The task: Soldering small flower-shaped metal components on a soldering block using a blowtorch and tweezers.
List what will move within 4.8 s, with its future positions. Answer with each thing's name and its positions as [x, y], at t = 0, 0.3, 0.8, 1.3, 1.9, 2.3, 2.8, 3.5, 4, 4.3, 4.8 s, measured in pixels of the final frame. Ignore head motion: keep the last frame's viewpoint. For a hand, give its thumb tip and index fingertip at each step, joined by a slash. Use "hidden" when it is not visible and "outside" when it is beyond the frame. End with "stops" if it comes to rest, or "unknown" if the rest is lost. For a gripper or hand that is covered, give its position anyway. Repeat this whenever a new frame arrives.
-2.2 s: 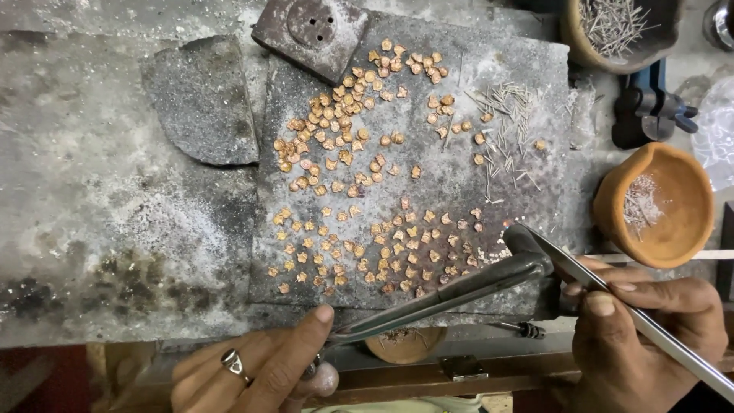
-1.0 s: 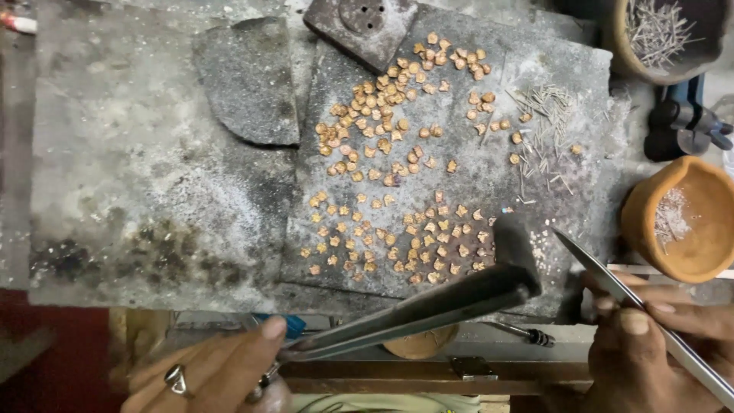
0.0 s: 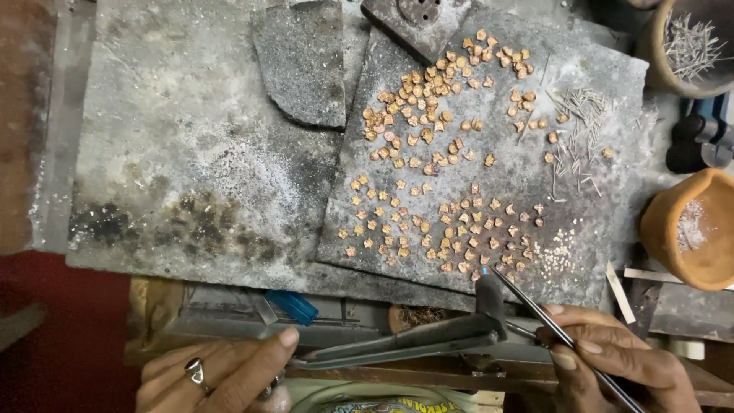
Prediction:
metal blowtorch: [396, 345] [397, 341] [395, 339] [385, 339] [356, 320] [389, 301] [418, 299] [521, 282] [524, 284] [438, 285] [415, 296]
long steel tweezers: [571, 344] [572, 346] [572, 347] [575, 349] [610, 355] [709, 296] outside [691, 337] [693, 336] [688, 313] [686, 332]
left hand: [278, 360]/[287, 331] [278, 356]/[287, 330] [278, 353]/[286, 328] [264, 357]/[275, 329] [257, 363]/[252, 309] [293, 358]/[286, 281] [307, 370]/[317, 286] [412, 316]/[418, 271] [420, 324]/[426, 275] [327, 356]/[331, 274] [308, 369]/[313, 280]
right hand: [585, 372]/[574, 346] [566, 366]/[573, 343] [564, 355]/[567, 342] [564, 362]/[570, 341] [591, 368]/[624, 353] [651, 267]/[697, 271] [682, 279]/[655, 325] [646, 306]/[672, 309] [655, 306]/[676, 314] [661, 293]/[672, 294] [646, 302]/[659, 309]

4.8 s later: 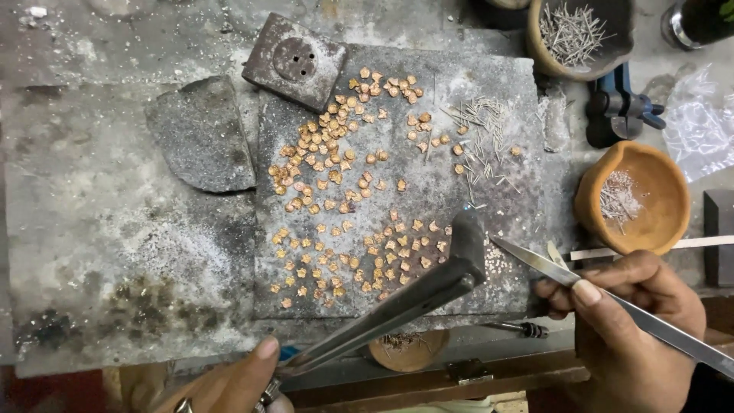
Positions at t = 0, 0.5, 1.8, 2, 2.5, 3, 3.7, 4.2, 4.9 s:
metal blowtorch: [384, 317] [391, 320] [389, 313] [407, 313] [418, 308] [418, 308] [417, 309] [338, 343] [326, 367]
long steel tweezers: [617, 305] [609, 326] [587, 319] [596, 314] [597, 308] [597, 306] [596, 308] [570, 326] [516, 327]
left hand: outside/[276, 327] outside/[283, 330] [294, 401]/[283, 317] outside/[297, 327] [319, 354]/[316, 319] [321, 349]/[317, 320] [318, 352]/[317, 323] outside/[221, 368] outside/[214, 392]
right hand: [577, 283]/[590, 287] [568, 295]/[581, 302] [556, 300]/[571, 300] [564, 296]/[589, 304] [562, 290]/[585, 294] [564, 293]/[587, 295] [568, 295]/[589, 295] [562, 338]/[579, 324] [510, 334]/[507, 317]

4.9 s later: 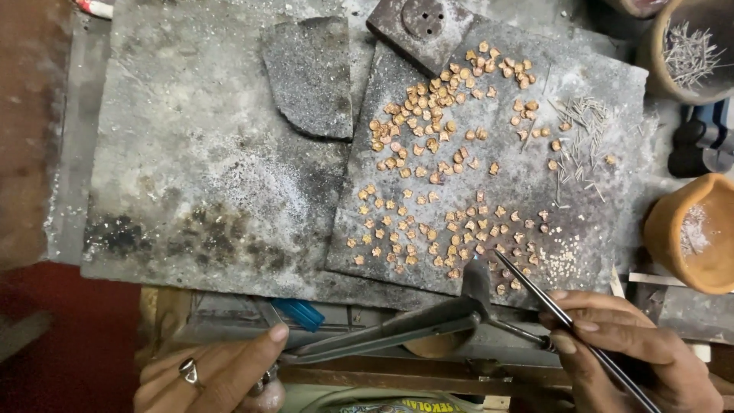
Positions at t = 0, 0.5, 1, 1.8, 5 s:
metal blowtorch: [384, 330] [390, 327] [389, 324] [389, 325] [385, 298]
long steel tweezers: [580, 333] [582, 333] [572, 330] [570, 330] [705, 243]
left hand: [278, 358]/[277, 329] [272, 345]/[284, 320] outside/[284, 317] [283, 351]/[283, 319] [282, 397]/[282, 286]
right hand: [568, 339]/[574, 321] [576, 331]/[588, 331] [562, 329]/[573, 326] [552, 331]/[566, 322] [669, 266]/[669, 230]

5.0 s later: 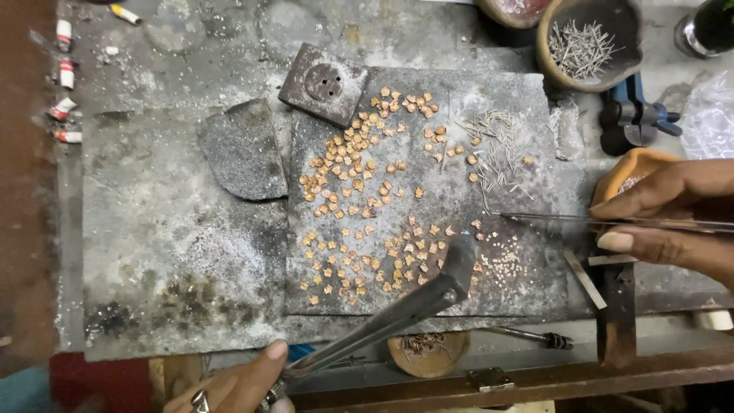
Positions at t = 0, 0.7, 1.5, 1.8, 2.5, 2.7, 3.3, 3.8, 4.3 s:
metal blowtorch: [376, 326] [412, 309] [400, 308] [404, 306] [429, 303] [433, 301] [438, 297] [442, 296] [345, 363]
long steel tweezers: [631, 221] [631, 319] [621, 289] [628, 292] [612, 305] [612, 306] [609, 303] [616, 307] [573, 338]
left hand: outside/[276, 333] [313, 363]/[322, 321] [312, 388]/[304, 321] [331, 395]/[309, 317] [334, 347]/[340, 312] [346, 345]/[343, 312] [352, 340]/[348, 310] [350, 340]/[346, 312] outside/[232, 393]
right hand: [605, 249]/[599, 214] [594, 309]/[609, 293] [582, 278]/[594, 270] [589, 281]/[608, 272] [573, 292]/[592, 286] [575, 295]/[595, 286] [576, 298]/[603, 289] [580, 293]/[603, 285] [577, 344]/[562, 330]

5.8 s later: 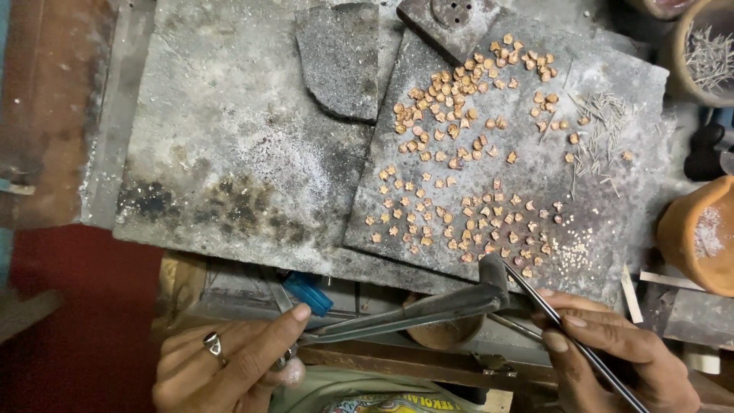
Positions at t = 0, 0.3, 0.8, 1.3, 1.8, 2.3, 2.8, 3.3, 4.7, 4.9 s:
metal blowtorch: [401, 317] [401, 315] [401, 314] [328, 298] [238, 271] [308, 278] [433, 272] [525, 264] [504, 276] [501, 288]
long steel tweezers: [578, 341] [577, 340] [578, 339] [571, 340] outside [710, 331] outside [696, 358] [713, 357] [713, 351]
left hand: [299, 335]/[300, 312] [300, 335]/[301, 310] [299, 327]/[301, 307] [239, 387]/[223, 313] [176, 404]/[177, 334] outside/[240, 346] [328, 341]/[325, 293] [428, 325]/[419, 267] [397, 320]/[393, 279] [390, 320]/[391, 286]
right hand: [551, 325]/[562, 326] [554, 329]/[562, 323] [553, 329]/[562, 323] [543, 333]/[562, 321] [644, 372]/[662, 356] [641, 281]/[663, 268] [671, 307]/[694, 292] [630, 307]/[657, 308] [641, 307]/[658, 294] [636, 311]/[658, 302]

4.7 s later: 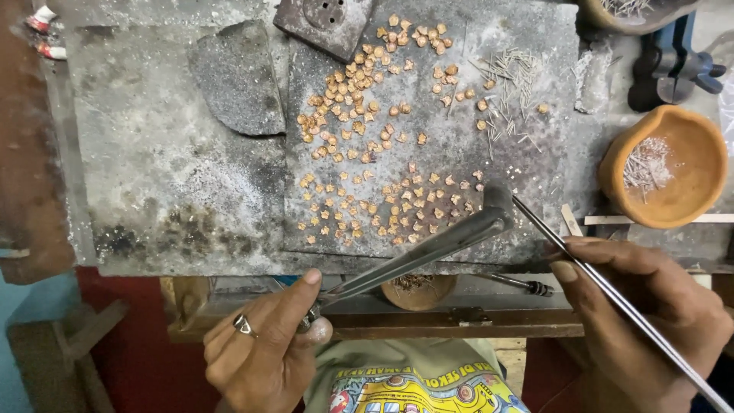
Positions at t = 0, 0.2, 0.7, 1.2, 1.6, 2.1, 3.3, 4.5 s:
metal blowtorch: [413, 259] [412, 270] [417, 262] [419, 260] [420, 258] [411, 264] [333, 321] [334, 318]
long steel tweezers: [619, 301] [623, 294] [603, 293] [593, 297] [592, 295] [589, 294] [507, 317] [507, 318]
left hand: [316, 315]/[311, 280] [314, 314]/[309, 286] [328, 324]/[323, 278] [337, 317]/[327, 275] [334, 319]/[329, 274] [321, 319]/[313, 284] [249, 368]/[243, 336] [248, 360]/[247, 333]
right hand: [559, 261]/[575, 247] [559, 264]/[577, 254] [553, 260]/[577, 253] [546, 265]/[569, 256] [545, 264]/[567, 254] [543, 262]/[567, 256] [478, 297]/[498, 296] [476, 295]/[499, 296]

